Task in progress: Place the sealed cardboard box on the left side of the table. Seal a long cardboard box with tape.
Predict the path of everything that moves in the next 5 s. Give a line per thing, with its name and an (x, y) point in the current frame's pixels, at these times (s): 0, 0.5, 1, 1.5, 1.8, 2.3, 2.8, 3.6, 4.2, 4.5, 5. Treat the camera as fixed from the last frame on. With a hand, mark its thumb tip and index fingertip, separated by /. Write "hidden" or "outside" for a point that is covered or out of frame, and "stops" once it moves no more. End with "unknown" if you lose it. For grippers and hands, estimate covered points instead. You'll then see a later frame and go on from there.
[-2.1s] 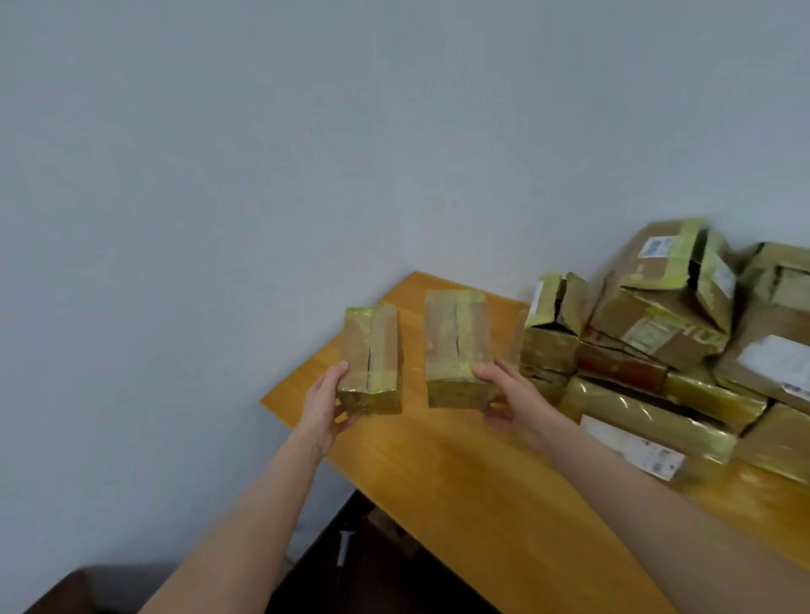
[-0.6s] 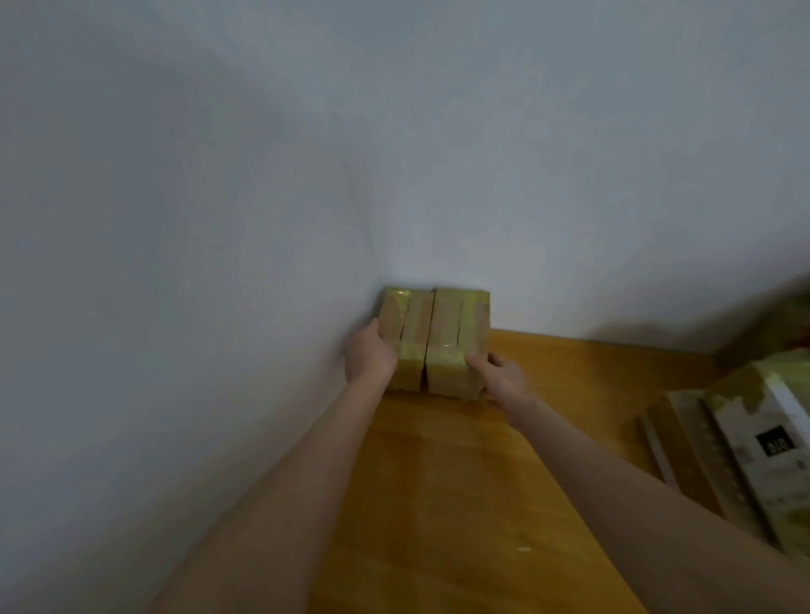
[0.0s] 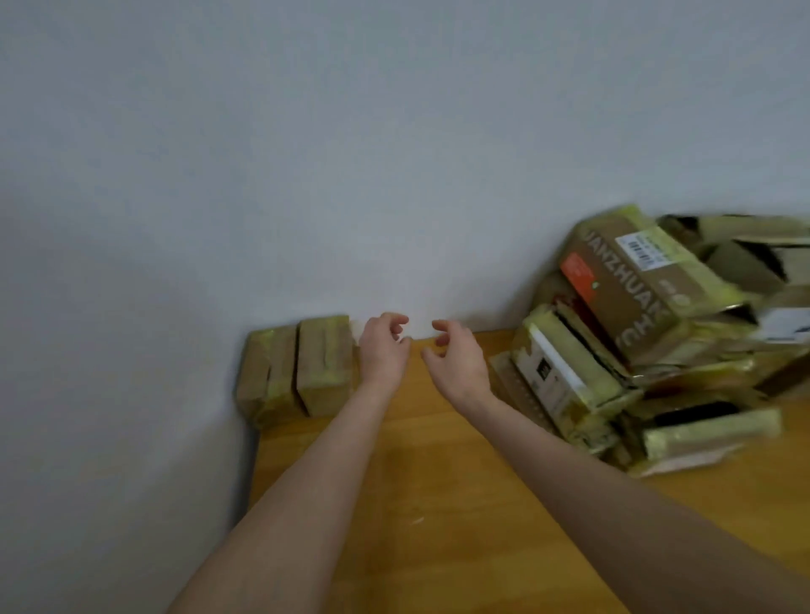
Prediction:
long cardboard box with white label and black logo: (570, 373) (570, 373) (575, 375) (661, 383) (733, 425) outside outside outside outside outside outside
left hand: (403, 337)/(406, 321) (520, 308)/(527, 310) (567, 320)/(542, 323) (636, 348)/(615, 351) (706, 406)/(673, 406) outside/(765, 447) outside outside outside outside outside
right hand: (425, 345)/(434, 321) (644, 376)/(670, 383) (641, 383)/(630, 386) (781, 376)/(724, 359) outside/(794, 391) outside outside outside outside outside outside

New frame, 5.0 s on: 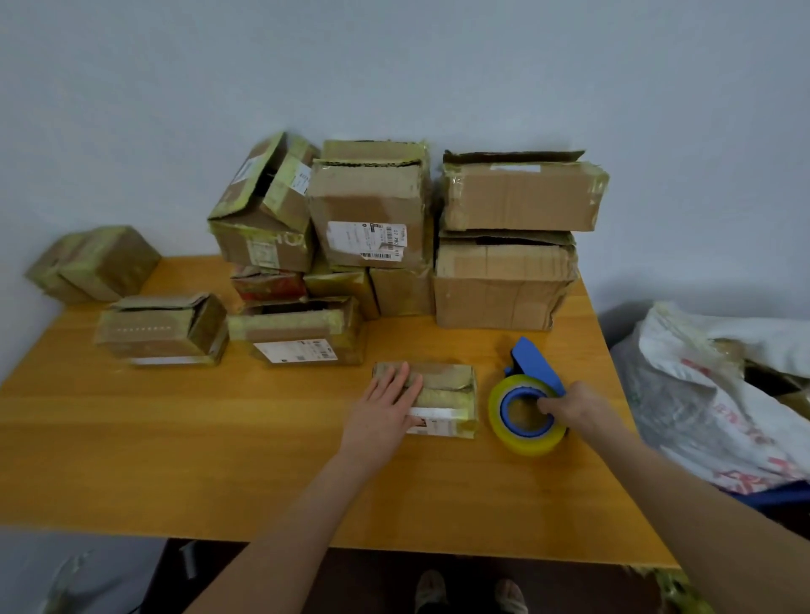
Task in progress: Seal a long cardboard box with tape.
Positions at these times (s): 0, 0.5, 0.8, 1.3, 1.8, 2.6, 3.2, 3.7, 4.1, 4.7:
blue tape dispenser with yellowish tape roll: (528, 400) (538, 358) (452, 350) (441, 359) (441, 361) (440, 361) (436, 362) (452, 369) (454, 366) (494, 368)
left hand: (420, 409)/(418, 365) (419, 410)/(418, 368) (420, 412)/(417, 369) (367, 351)/(381, 375) (366, 352)/(376, 364) (380, 365)/(384, 370) (348, 364)/(348, 380) (368, 390)/(369, 398) (402, 391)/(388, 352) (409, 413)/(396, 366)
right hand: (541, 409)/(564, 411) (523, 357)/(542, 346) (461, 376)/(458, 337) (451, 382)/(441, 338) (451, 385)/(441, 338) (451, 385)/(440, 339) (441, 382)/(429, 333) (451, 380)/(441, 337) (450, 379)/(444, 333) (490, 383)/(477, 342)

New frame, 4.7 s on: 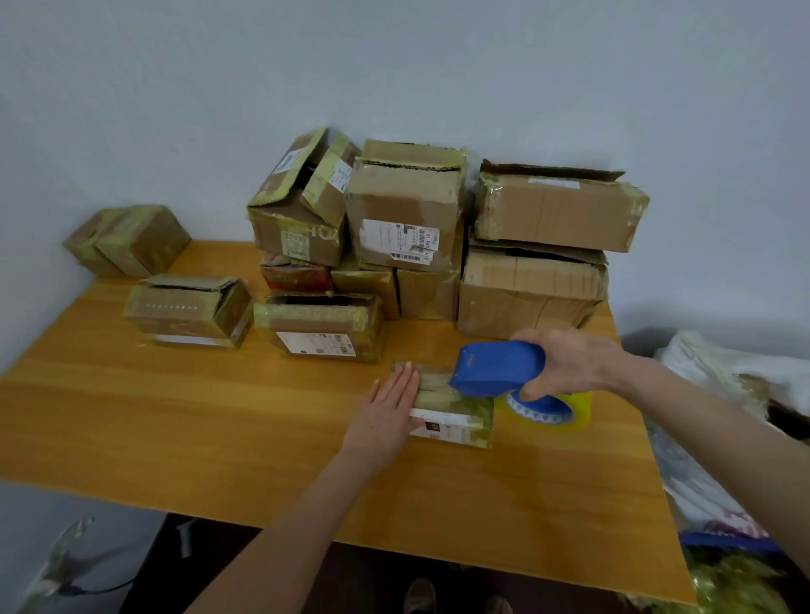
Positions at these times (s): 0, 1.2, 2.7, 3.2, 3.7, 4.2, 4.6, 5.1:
long cardboard box with white label and black logo: (444, 406) (425, 404) (425, 398) (424, 395) (435, 404) (433, 401) (445, 388) (454, 381)
blue tape dispenser with yellowish tape roll: (515, 380) (521, 413) (550, 427) (539, 390) (527, 386) (531, 393) (555, 370) (554, 364)
left hand: (425, 416)/(416, 368) (438, 442)/(435, 376) (461, 458)/(466, 379) (483, 413)/(444, 370) (454, 408)/(428, 353) (473, 428)/(447, 370) (459, 434)/(471, 376) (466, 369)/(460, 338)
right hand: (512, 395)/(501, 352) (534, 437)/(523, 387) (539, 437)/(533, 405) (523, 389)/(538, 371) (510, 387)/(529, 367) (513, 395)/(533, 375) (563, 392)/(551, 358) (556, 390)/(558, 354)

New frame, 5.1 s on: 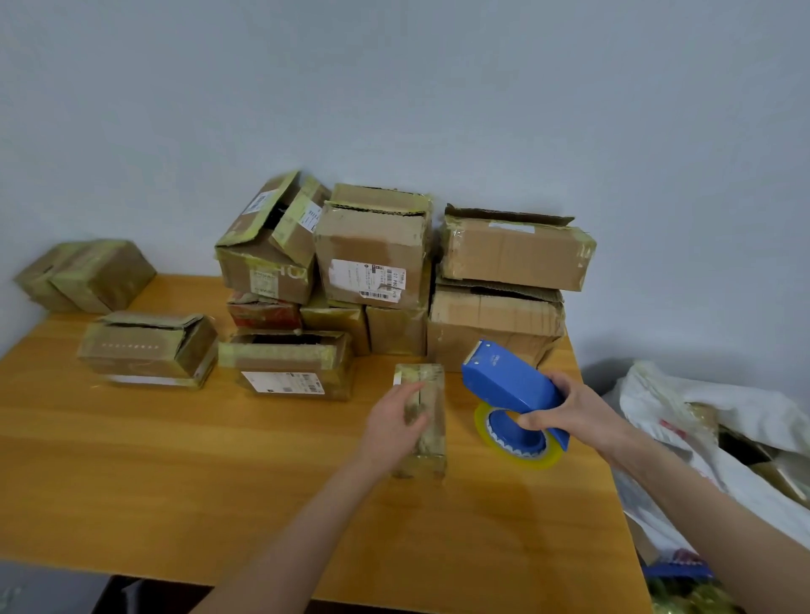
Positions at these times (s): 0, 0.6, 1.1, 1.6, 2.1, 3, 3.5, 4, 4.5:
blue tape dispenser with yellowish tape roll: (515, 400) (493, 420) (494, 423) (475, 434) (490, 452) (486, 453) (486, 455) (501, 459) (492, 464)
left hand: (432, 407)/(426, 375) (448, 423)/(455, 411) (438, 388)/(440, 397) (414, 403)/(416, 416) (366, 428)/(369, 438) (373, 428)/(374, 444) (389, 442)/(400, 414) (403, 469)/(429, 417) (412, 472)/(431, 416)
right hand: (516, 427)/(519, 390) (504, 460)/(497, 408) (515, 467)/(494, 410) (485, 465)/(476, 405) (507, 480)/(484, 423) (495, 477)/(483, 426) (488, 479)/(483, 431) (511, 484)/(500, 432) (495, 484)/(490, 450)

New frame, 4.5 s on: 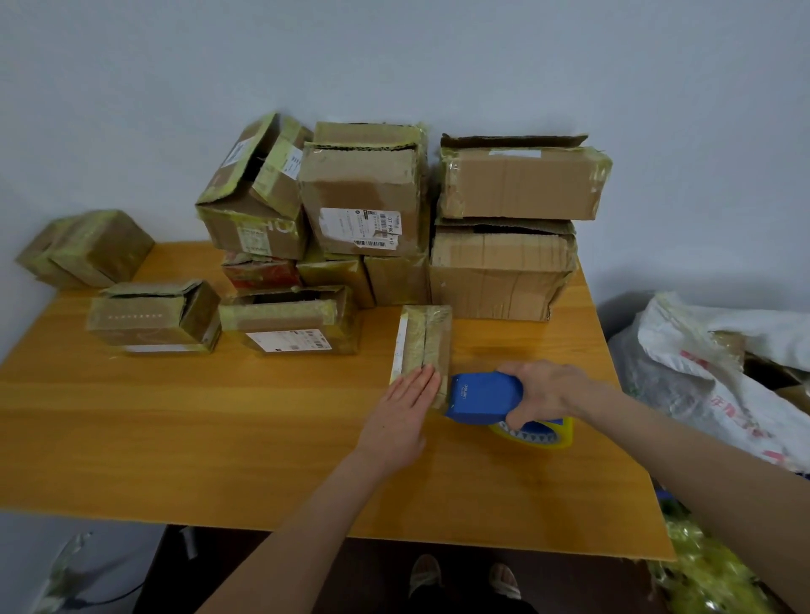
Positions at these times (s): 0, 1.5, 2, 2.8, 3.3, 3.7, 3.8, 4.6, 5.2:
blue tape dispenser with yellowish tape roll: (502, 405) (536, 383) (536, 383) (536, 383) (536, 383) (536, 383) (536, 383) (530, 389) (522, 385)
left hand: (422, 418)/(437, 363) (414, 375)/(404, 381) (386, 385)/(377, 376) (419, 405)/(396, 349) (421, 401)/(395, 345) (431, 385)/(405, 339) (420, 394)/(414, 341) (420, 382)/(439, 361) (412, 390)/(436, 360)
right hand: (506, 425)/(499, 392) (419, 376)/(443, 381) (441, 374)/(465, 356) (430, 394)/(439, 365) (438, 401)/(437, 368) (455, 391)/(430, 364) (475, 374)/(459, 357) (536, 391)/(555, 396) (508, 377)/(529, 382)

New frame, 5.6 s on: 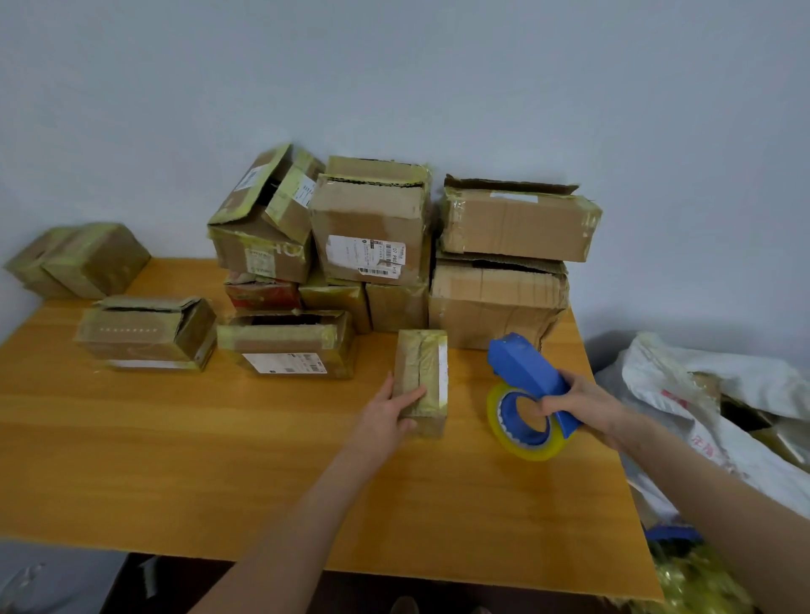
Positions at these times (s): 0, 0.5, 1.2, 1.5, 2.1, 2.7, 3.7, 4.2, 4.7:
blue tape dispenser with yellowish tape roll: (529, 394) (528, 371) (488, 381) (525, 397) (522, 413) (503, 420) (503, 428) (515, 411) (536, 411)
left hand: (411, 421)/(424, 384) (427, 365)/(414, 346) (419, 360)/(421, 374) (349, 374)/(351, 391) (365, 389)/(367, 408) (378, 409)/(362, 394) (429, 435)/(446, 384) (436, 439)/(447, 384) (399, 395)/(374, 367)
right hand: (528, 416)/(528, 387) (543, 408)/(522, 356) (498, 409)/(483, 348) (539, 421)/(519, 372) (539, 439)/(521, 386) (511, 439)/(494, 389) (493, 441)/(481, 407) (510, 397)/(517, 397) (454, 394)/(471, 369)

